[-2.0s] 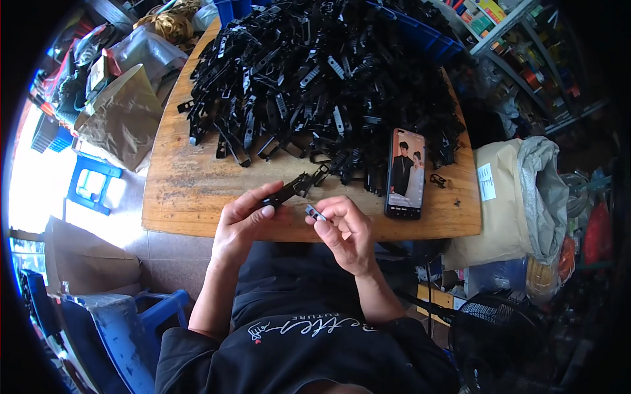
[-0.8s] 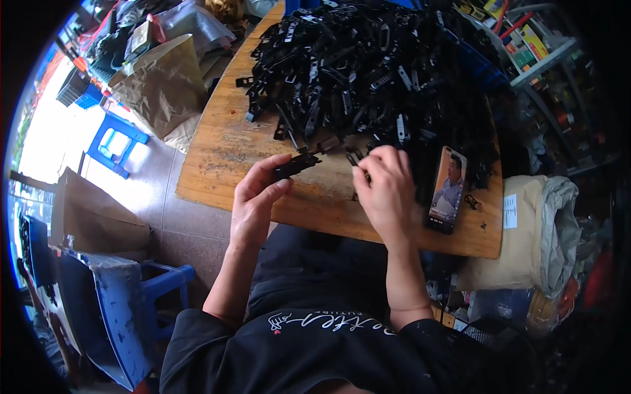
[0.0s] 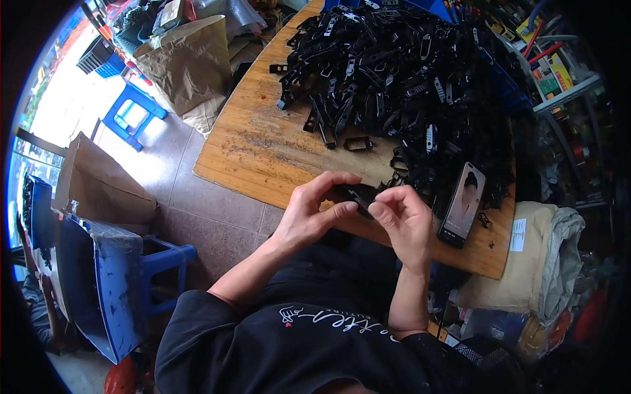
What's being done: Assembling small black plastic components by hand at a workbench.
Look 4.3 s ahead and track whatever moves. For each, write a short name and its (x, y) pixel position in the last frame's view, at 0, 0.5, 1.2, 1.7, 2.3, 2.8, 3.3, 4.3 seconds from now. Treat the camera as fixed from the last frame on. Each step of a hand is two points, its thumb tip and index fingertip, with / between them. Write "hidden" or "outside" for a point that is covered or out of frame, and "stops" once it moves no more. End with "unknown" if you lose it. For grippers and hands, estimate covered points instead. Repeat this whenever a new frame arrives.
black plastic buckle body: (353, 191) (265, 145) (317, 186) (327, 185) (332, 193) (307, 185) (313, 184) (221, 175)
black plastic buckle body: (324, 130) (325, 125) (346, 207) (361, 200) (364, 195) (345, 187) (344, 188) (225, 164)
small black metal clip: (485, 220) (485, 220) (485, 220) (453, 212) (398, 201) hidden hidden hidden
black plastic oval frame: (359, 144) (359, 144) (359, 144) (359, 144) (359, 144) (359, 144) (376, 196) hidden
left hand: (351, 209)/(355, 181) (241, 132)/(260, 127) (346, 205)/(344, 192) (348, 204)/(356, 189) (358, 206)/(362, 184) (335, 195)/(336, 177) (337, 202)/(347, 176) (197, 161)/(214, 156)
right hand: (375, 204)/(379, 200) (310, 131)/(325, 120) (423, 216)/(425, 208) (476, 227)/(483, 230) (404, 208)/(407, 203) (383, 180)/(389, 163) (381, 208)/(388, 202) (290, 151)/(294, 128)

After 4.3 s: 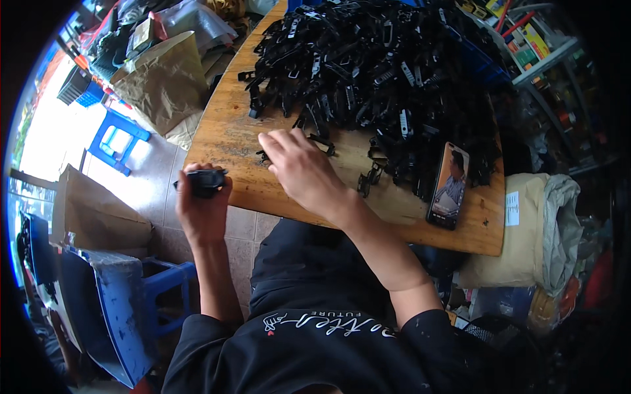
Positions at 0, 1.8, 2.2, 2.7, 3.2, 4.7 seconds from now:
black plastic buckle body: (202, 189) (270, 173) (276, 173) (281, 172) (311, 175) (311, 173)
black plastic buckle body: (268, 156) (320, 170) (325, 166) (327, 157) (354, 164) (352, 154)
left hand: (178, 178)/(193, 172) (298, 179)/(295, 162) (307, 176)/(302, 162) (311, 171)/(304, 159) (342, 180)/(329, 163) (344, 175)/(331, 158)
right hand: (265, 157)/(265, 134) (370, 194)/(376, 185) (384, 172)/(386, 170) (379, 172)/(383, 167) (376, 179)/(384, 172) (370, 201)/(381, 196)

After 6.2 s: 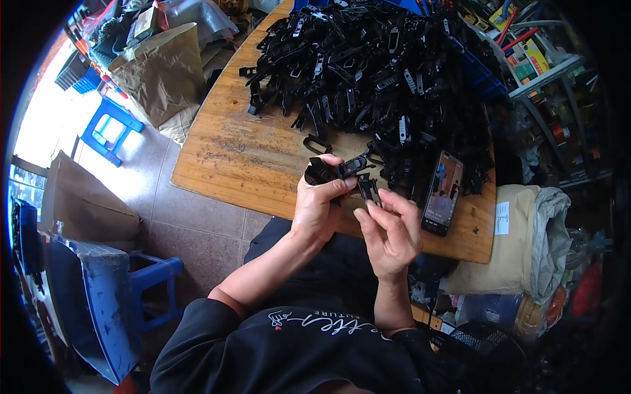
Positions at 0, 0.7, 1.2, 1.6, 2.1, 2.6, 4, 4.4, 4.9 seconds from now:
black plastic buckle body: (352, 165) (349, 175) (350, 170) (353, 173) (363, 178) (359, 168) (353, 152) (360, 158) (341, 171)
small black metal clip: (369, 189) (365, 194) (369, 190) (374, 188) (374, 194) (384, 198) (377, 186) (375, 190) (378, 185)
small black metal clip: hidden hidden hidden hidden hidden (364, 193) (366, 179) (362, 188) (366, 176)
left hand: (351, 180)/(336, 162) (348, 181)/(330, 160) (349, 182)/(333, 161) (353, 183)/(335, 161) (356, 186)/(341, 165) (352, 186)/(346, 165) (350, 172)/(345, 160) (353, 172)/(343, 164) (338, 176)/(335, 157)
right hand: (361, 211)/(373, 205) (370, 206)/(374, 191) (376, 200)/(384, 184) (382, 194)/(385, 191) (383, 195)/(385, 191) (389, 198)/(387, 192) (384, 190)/(381, 181) (385, 193)/(380, 184) (392, 190)/(386, 185)

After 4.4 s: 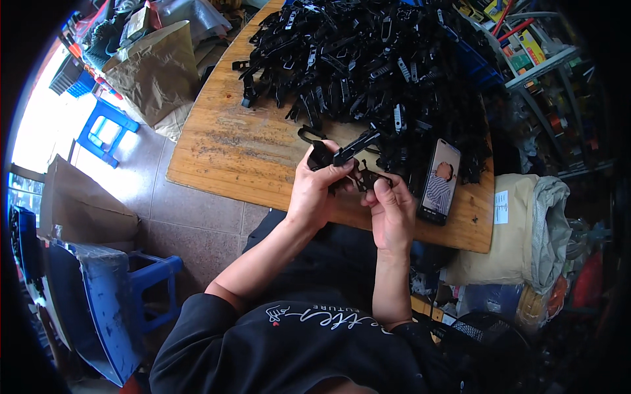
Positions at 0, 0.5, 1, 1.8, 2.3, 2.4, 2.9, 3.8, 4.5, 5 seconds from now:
black plastic buckle body: (319, 157) (311, 161) (321, 166) (325, 174) (332, 169) (332, 169) (339, 173) (93, 174) (196, 175) (309, 181)
black plastic buckle body: (356, 146) (338, 159) hidden hidden hidden hidden (333, 159) (333, 159) (336, 178) (342, 188)
small black metal clip: (373, 179) (375, 174) (372, 184) (381, 180) (379, 182) (383, 183) (385, 186) (375, 176) (361, 194) (357, 190)
small black metal clip: (359, 177) (363, 165) (358, 183) (361, 190) (363, 194) (368, 195) (364, 202) hidden hidden hidden
left hand: (350, 161)/(339, 153) (335, 165)/(331, 147) (350, 176)/(344, 163) (354, 191)/(351, 173) (356, 189)/(354, 174) (359, 190)/(354, 173) (359, 193)/(365, 178) (108, 162)/(102, 158) (322, 184)/(326, 165) (334, 202)/(329, 182)
right hand: (383, 182)/(378, 173) (389, 179)/(384, 174) (382, 188)/(375, 182) (392, 183)/(389, 177) (388, 187)/(387, 179) (387, 188)/(391, 179) (384, 195)/(386, 182) (386, 184)/(380, 179) (370, 203)/(370, 194) (368, 195)/(365, 186)

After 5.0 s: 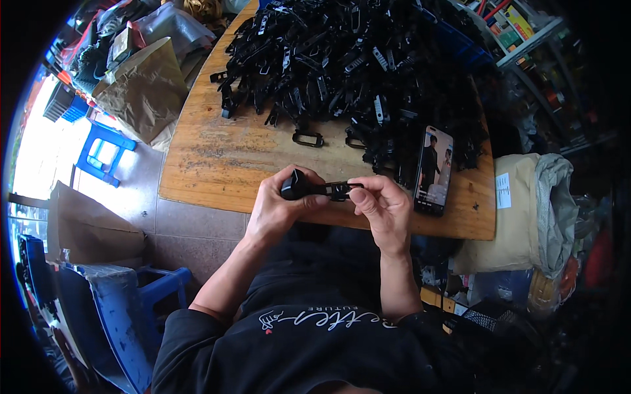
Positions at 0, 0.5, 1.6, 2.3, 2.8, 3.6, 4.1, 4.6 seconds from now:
black plastic buckle body: (295, 185) (299, 186) (300, 189) (277, 185) outside hidden hidden hidden
black plastic buckle body: (325, 189) (322, 185) (325, 195) (311, 193) hidden hidden hidden hidden
black plastic oval frame: (308, 139) (308, 139) (346, 203) hidden hidden hidden hidden hidden
left hand: (322, 203)/(316, 184) (331, 200)/(325, 176) (321, 214)/(331, 183) (311, 196)/(299, 176) outside (292, 82)/(300, 58) (277, 119)/(286, 92) (241, 193)/(240, 177)
right hand: (354, 194)/(352, 185) (343, 184)/(350, 166) (354, 214)/(362, 195) (327, 207)/(323, 187) (311, 192)/(317, 169) (313, 193)/(314, 181) (473, 172)/(476, 167) (472, 187)/(475, 188)

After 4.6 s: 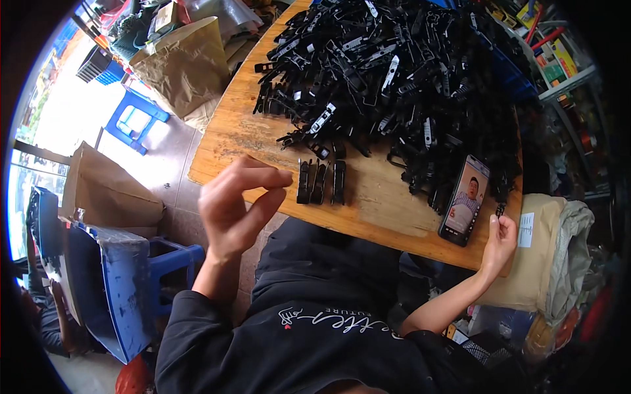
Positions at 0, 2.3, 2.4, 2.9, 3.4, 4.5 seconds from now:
black plastic buckle body: (338, 182) (348, 200) (347, 202) (354, 192) (350, 198) (362, 193)
small black metal clip: (500, 210) hidden hidden (381, 202) hidden hidden
black plastic oval frame: hidden (394, 159) (394, 159) (394, 159) (394, 159) (391, 203)
left hand: (276, 194)/(278, 178) (351, 216)/(355, 190) (349, 218)/(354, 193) (340, 203)/(342, 179) (345, 210)/(346, 188) (348, 205)/(356, 180)
right hand: (494, 218)/(496, 219) (352, 217)/(357, 204) (353, 219)/(359, 206) (393, 204)/(395, 197) (366, 198)/(375, 182) (378, 210)/(407, 183)

